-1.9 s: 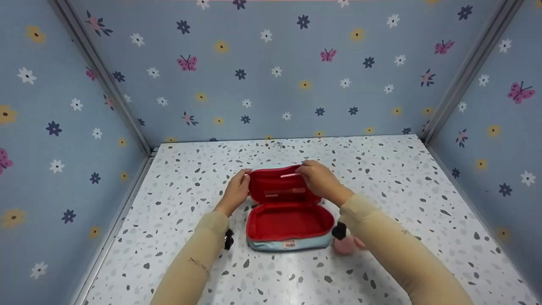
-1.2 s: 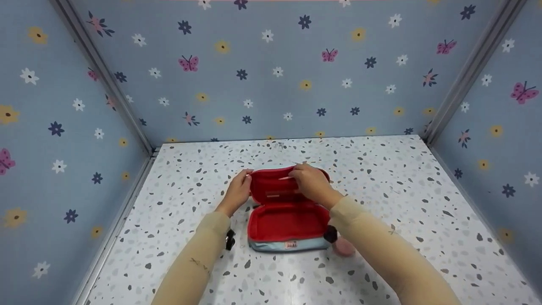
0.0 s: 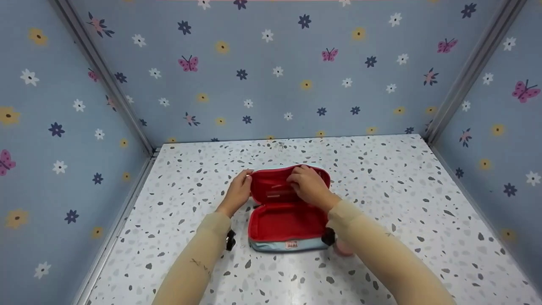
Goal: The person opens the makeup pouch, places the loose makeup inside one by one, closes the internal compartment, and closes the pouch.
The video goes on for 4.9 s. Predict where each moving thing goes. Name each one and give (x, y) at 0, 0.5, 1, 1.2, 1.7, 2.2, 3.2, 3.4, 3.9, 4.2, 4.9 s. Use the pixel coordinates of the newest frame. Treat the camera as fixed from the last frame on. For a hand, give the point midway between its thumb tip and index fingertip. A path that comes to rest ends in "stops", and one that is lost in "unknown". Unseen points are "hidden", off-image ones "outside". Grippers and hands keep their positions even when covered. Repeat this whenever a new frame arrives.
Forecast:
right hand: (282, 179) (282, 177) (282, 180) (283, 179) (295, 175) (311, 180) (333, 205) (338, 209) (348, 222) (348, 227) (351, 236)

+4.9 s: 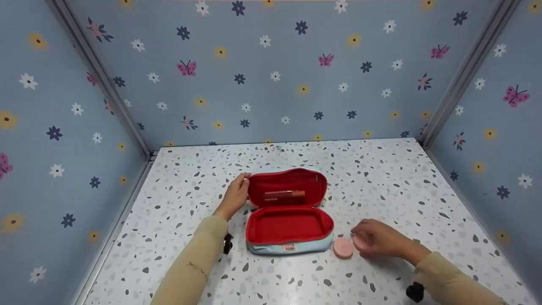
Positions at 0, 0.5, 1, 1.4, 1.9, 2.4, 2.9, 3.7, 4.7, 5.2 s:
small round pink makeup jar: (362, 241) (362, 241) (362, 231) (356, 225) (344, 222) (331, 220) (315, 219) (295, 217) (279, 218) (277, 222)
right hand: (348, 239) (349, 237) (346, 226) (341, 221) (331, 218) (318, 217) (303, 216) (283, 214) (267, 215) (266, 220)

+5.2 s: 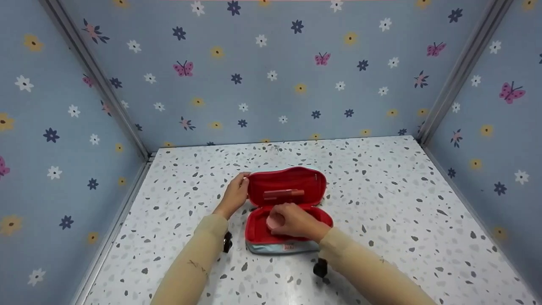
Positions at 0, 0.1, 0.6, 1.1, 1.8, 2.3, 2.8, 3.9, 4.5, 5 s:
right hand: (264, 220) (264, 221) (265, 224) (268, 224) (283, 214) (296, 211) (307, 210) (327, 228) (331, 237) (330, 244)

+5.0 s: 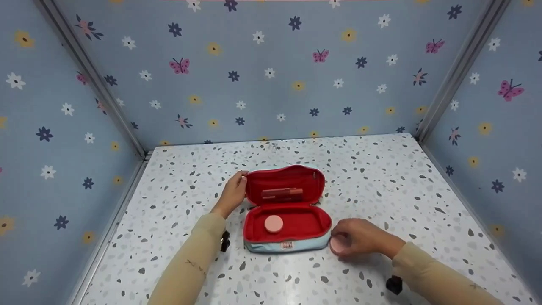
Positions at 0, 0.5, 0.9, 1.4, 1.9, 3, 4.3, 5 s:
small round pink makeup jar: (340, 243) (341, 232) (337, 223) (325, 219) (315, 218) (298, 220) stops
right hand: (329, 243) (330, 229) (326, 220) (313, 215) (305, 212) (293, 221) (293, 210) (307, 187)

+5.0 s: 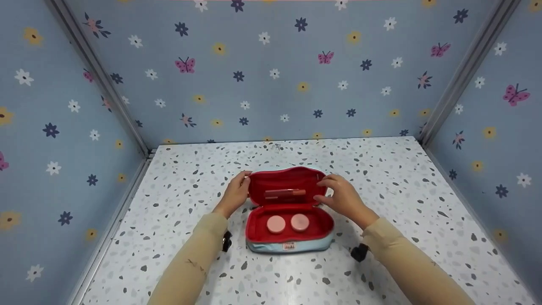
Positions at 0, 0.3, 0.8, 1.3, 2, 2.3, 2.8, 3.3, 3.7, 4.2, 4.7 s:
right hand: (310, 188) (312, 181) (311, 179) (310, 176) (312, 174) (312, 175) (310, 176) (300, 179) (294, 180) (285, 182) (272, 183)

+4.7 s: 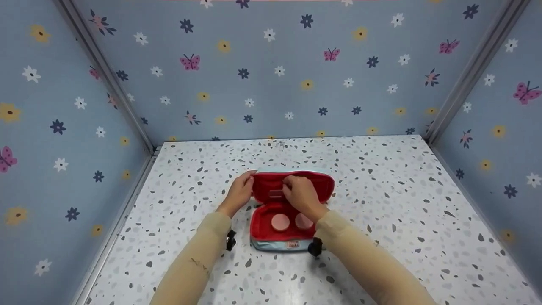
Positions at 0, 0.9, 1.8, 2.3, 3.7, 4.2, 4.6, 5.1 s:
left hand: (250, 170) (253, 171) (254, 171) (254, 170) (254, 173) (252, 179) (252, 186) (253, 196)
right hand: (277, 180) (259, 182) (262, 182) (290, 181) (333, 179) (337, 177) (333, 182) (326, 194)

